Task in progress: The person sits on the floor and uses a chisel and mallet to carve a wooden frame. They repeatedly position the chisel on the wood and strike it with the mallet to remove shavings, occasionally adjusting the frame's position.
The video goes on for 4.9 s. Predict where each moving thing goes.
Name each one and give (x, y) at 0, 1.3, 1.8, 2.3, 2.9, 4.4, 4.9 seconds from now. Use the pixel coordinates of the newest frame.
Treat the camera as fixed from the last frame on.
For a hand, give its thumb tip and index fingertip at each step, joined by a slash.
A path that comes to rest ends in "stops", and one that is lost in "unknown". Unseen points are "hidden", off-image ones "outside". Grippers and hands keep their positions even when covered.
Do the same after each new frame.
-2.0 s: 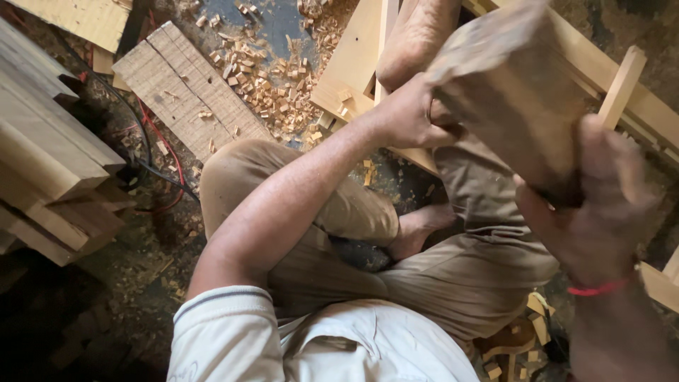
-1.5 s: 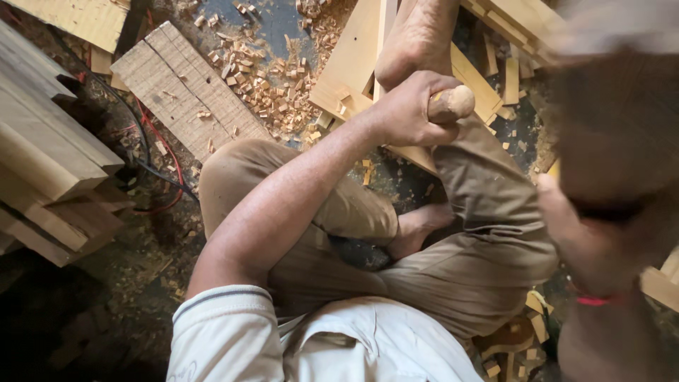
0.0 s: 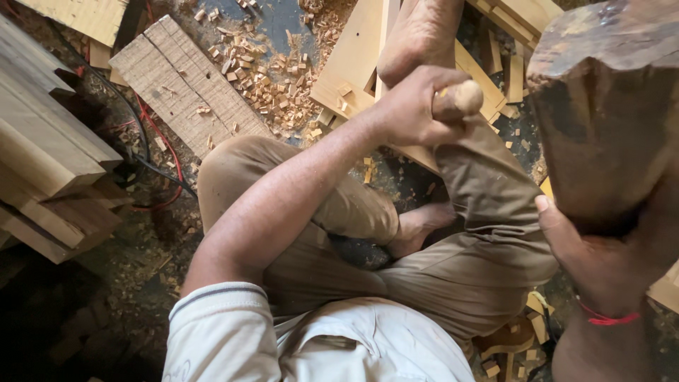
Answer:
dark wooden block mallet: (605, 122) (523, 110) (603, 118) (603, 122) (519, 103) (508, 117) (425, 225)
wooden-handled chisel: (454, 103) (444, 115) (457, 110) (458, 86) (441, 111) hidden (386, 83)
left hand: (463, 131)/(466, 107) (462, 138)/(473, 112) (465, 135)/(470, 110) (465, 118)/(472, 93) (465, 128)/(483, 96) (457, 141)/(468, 114) (427, 54)/(406, 66)
right hand: (550, 208)/(648, 169) (524, 192)/(591, 147) (544, 206)/(649, 162) (545, 206)/(649, 166) (531, 191)/(591, 143) (513, 199)/(590, 153) (419, 265)/(443, 209)

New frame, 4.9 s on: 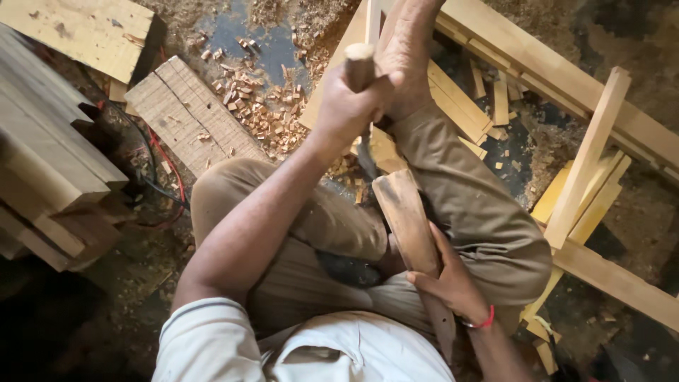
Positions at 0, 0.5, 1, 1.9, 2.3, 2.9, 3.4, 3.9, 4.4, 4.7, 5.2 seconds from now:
dark wooden block mallet: (414, 239) (415, 271) (384, 244) stops
wooden-handled chisel: (362, 106) (390, 194) (456, 191) (439, 218) (438, 217) (439, 213) (445, 199) (443, 219) (434, 225) (423, 212) (452, 223)
thin pale wooden slat: (372, 32) (372, 32) (377, 58) (373, 47) (371, 61) (373, 52) (378, 48) (357, 89) (363, 104) (364, 102) (375, 63)
left hand: (393, 81)/(379, 92) (421, 140)/(422, 142) (385, 135)/(358, 114) (371, 114)/(351, 98) (377, 128)/(355, 105) (370, 114)/(357, 113) (375, 123)/(348, 123) (351, 111)/(351, 112) (348, 114)/(349, 112) (356, 123)/(353, 122) (353, 121)/(346, 118)
right hand: (409, 278)/(431, 224) (408, 252)/(410, 228) (445, 232)/(427, 214) (437, 250)/(416, 225) (435, 252)/(414, 225) (434, 247)/(412, 220) (445, 234)/(419, 209) (443, 269)/(412, 235) (434, 268)/(408, 237) (424, 252)/(400, 224) (450, 249)/(428, 224)

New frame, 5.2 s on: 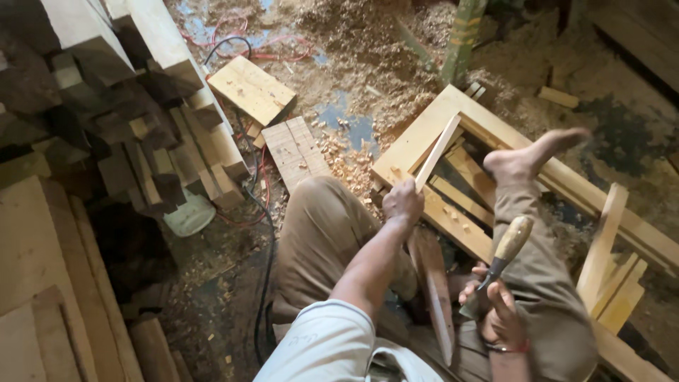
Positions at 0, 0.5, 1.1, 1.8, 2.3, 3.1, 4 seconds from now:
dark wooden block mallet: (433, 289) (433, 289) (433, 289) (433, 289) (441, 316) (432, 313) (490, 221)
wooden-handled chisel: (496, 266) (496, 256) (501, 262) (493, 250) (443, 181) (421, 173) hidden
thin pale wooden slat: (438, 152) (433, 148) (435, 147) (441, 139) (454, 145) stops
left hand: (417, 189)/(412, 187) (421, 192)/(410, 188) (426, 180)/(414, 186) (432, 178)/(415, 182) (464, 190)/(460, 190) (446, 180)/(436, 177) (455, 207)/(446, 186)
right hand: (496, 286)/(475, 270) (498, 284)/(475, 268) (501, 289)/(478, 272) (490, 279)/(468, 261) (437, 255)/(438, 243) (427, 309)/(453, 273) (521, 217)/(519, 191)

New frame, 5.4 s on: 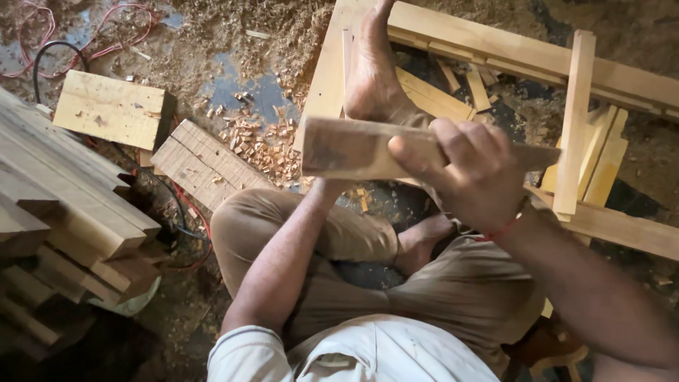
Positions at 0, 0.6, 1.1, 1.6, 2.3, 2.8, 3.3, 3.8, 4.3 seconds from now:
dark wooden block mallet: (403, 152) (390, 140) (388, 118) (400, 146) (400, 97) (453, 93) (442, 94) (365, 77) (379, 70)
left hand: (369, 146)/(356, 125) (368, 151)/(357, 127) (367, 151)/(357, 128) (365, 147)/(356, 127) (359, 143)/(349, 133) (365, 130)/(350, 133) (361, 125)/(350, 127) (364, 138)/(362, 131) (351, 138)/(346, 123)
right hand: (418, 156)/(394, 141) (415, 156)/(417, 138) (420, 158)/(433, 113) (417, 158)/(392, 137) (435, 170)/(477, 102) (442, 167)/(502, 103) (438, 172)/(489, 101) (423, 146)/(439, 80) (449, 145)/(460, 70)

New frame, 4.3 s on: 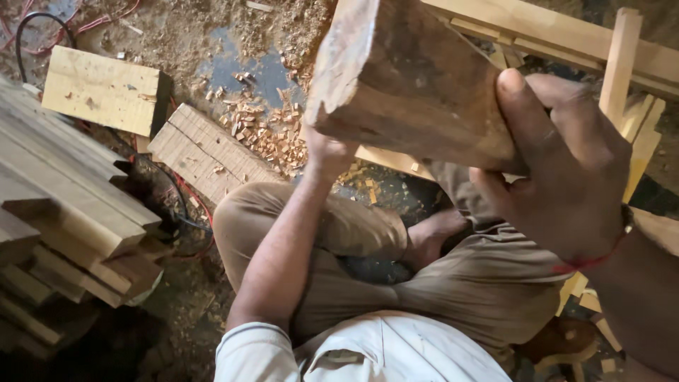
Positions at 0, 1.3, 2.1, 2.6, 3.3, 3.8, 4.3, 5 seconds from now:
dark wooden block mallet: (414, 85) (426, 253) (413, 251) stops
wooden-handled chisel: hidden (389, 167) (445, 186) (444, 187) (437, 192) (466, 198) (647, 191) (645, 249)
thin pale wooden slat: (400, 82) (400, 82) (352, 96) (342, 89) (335, 84) (344, 74) (332, 60) (326, 53)
left hand: (360, 132)/(354, 116) (398, 132)/(403, 132) (376, 130)/(350, 120) (367, 124)/(353, 124) (367, 120)/(355, 123) (371, 115)/(357, 118) (349, 121)/(343, 125) (338, 121)/(330, 122)
right hand: (477, 156)/(506, 80) (416, 232)/(418, 198) (433, 220)/(418, 205) (433, 223)/(417, 208) (427, 233)/(410, 214) (440, 244)/(427, 221) (616, 204)/(630, 208) (625, 264)/(625, 263)

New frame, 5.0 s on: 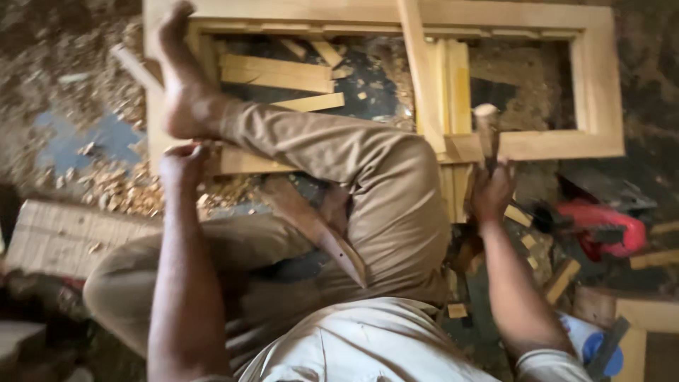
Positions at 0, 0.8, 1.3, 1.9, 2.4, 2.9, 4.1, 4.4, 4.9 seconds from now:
wooden-handled chisel: (489, 146) (472, 185) (444, 127) (215, 115) (206, 105) (214, 117) (231, 141) (225, 138) (224, 144)
thin pale wooden slat: (152, 85) (166, 83) (120, 134) stops
left hand: (206, 146)/(201, 150) (227, 142)/(190, 135) (233, 127)/(217, 87) (242, 124)/(223, 105) (233, 123)/(182, 89) (240, 119)/(216, 107) (247, 158)/(239, 124) (240, 151)/(237, 121) (236, 157)/(237, 128)
right hand: (482, 165)/(483, 164) (457, 209)/(467, 202) (417, 154)/(411, 162) (262, 168)/(262, 162) (276, 148)/(282, 145) (278, 144)/(290, 147) (116, 171)/(155, 149) (109, 175)/(151, 150) (77, 174)/(123, 142)

